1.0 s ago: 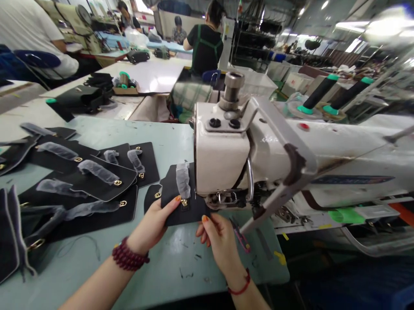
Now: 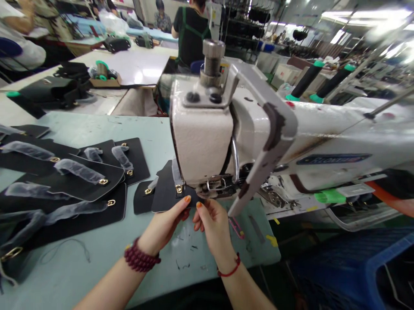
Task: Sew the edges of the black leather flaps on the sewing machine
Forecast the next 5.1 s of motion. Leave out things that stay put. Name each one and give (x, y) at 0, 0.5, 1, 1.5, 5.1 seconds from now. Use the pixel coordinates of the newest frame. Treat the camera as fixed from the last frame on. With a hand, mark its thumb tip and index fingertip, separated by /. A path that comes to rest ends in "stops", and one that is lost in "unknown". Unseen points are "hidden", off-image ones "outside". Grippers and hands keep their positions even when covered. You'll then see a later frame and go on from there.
black leather flap with wrapped handle: (173, 189) (171, 191) (169, 188) (170, 182) (170, 217)
left hand: (189, 200)/(190, 204) (194, 200)/(192, 211) (195, 194)/(195, 206) (196, 190)/(190, 204) (181, 212)/(186, 188)
right hand: (198, 202)/(197, 215) (199, 203)/(196, 213) (200, 197)/(197, 215) (194, 211)/(193, 223) unknown

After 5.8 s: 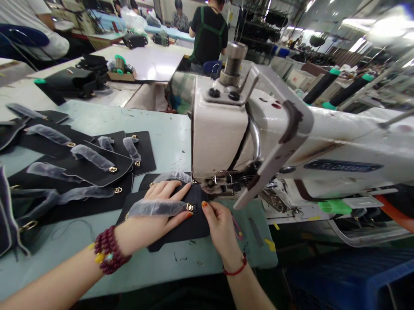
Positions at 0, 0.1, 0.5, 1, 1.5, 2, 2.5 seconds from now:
black leather flap with wrapped handle: (171, 217) (171, 214) (173, 211) stops
black leather flap with wrapped handle: (166, 179) (166, 179) (166, 179) (170, 167) (79, 166) (174, 107) hidden
pink thread snips: (237, 228) (237, 228) (244, 227) (248, 226) (174, 208) (223, 232) (241, 231)
left hand: (187, 209)/(190, 187) (188, 206)/(190, 186) (155, 246)/(167, 238) (172, 162)/(166, 165) (92, 176)/(89, 179) (166, 110)/(161, 93) (184, 220)/(183, 195)
right hand: (204, 201)/(207, 218) (204, 199)/(207, 216) (225, 214)/(224, 218) (249, 227)/(242, 226) (181, 193)/(173, 206) (223, 233)/(215, 237) (209, 209)/(203, 214)

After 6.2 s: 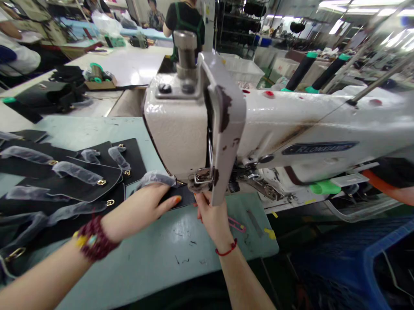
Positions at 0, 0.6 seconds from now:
black leather flap with wrapped handle: (162, 191) (159, 199)
left hand: (177, 202)/(180, 192) (191, 198)/(189, 210)

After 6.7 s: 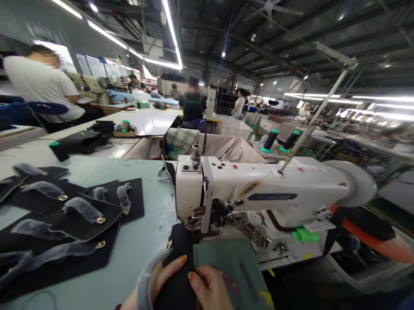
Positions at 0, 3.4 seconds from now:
right hand: (192, 272)/(186, 286) (191, 236)/(190, 250)

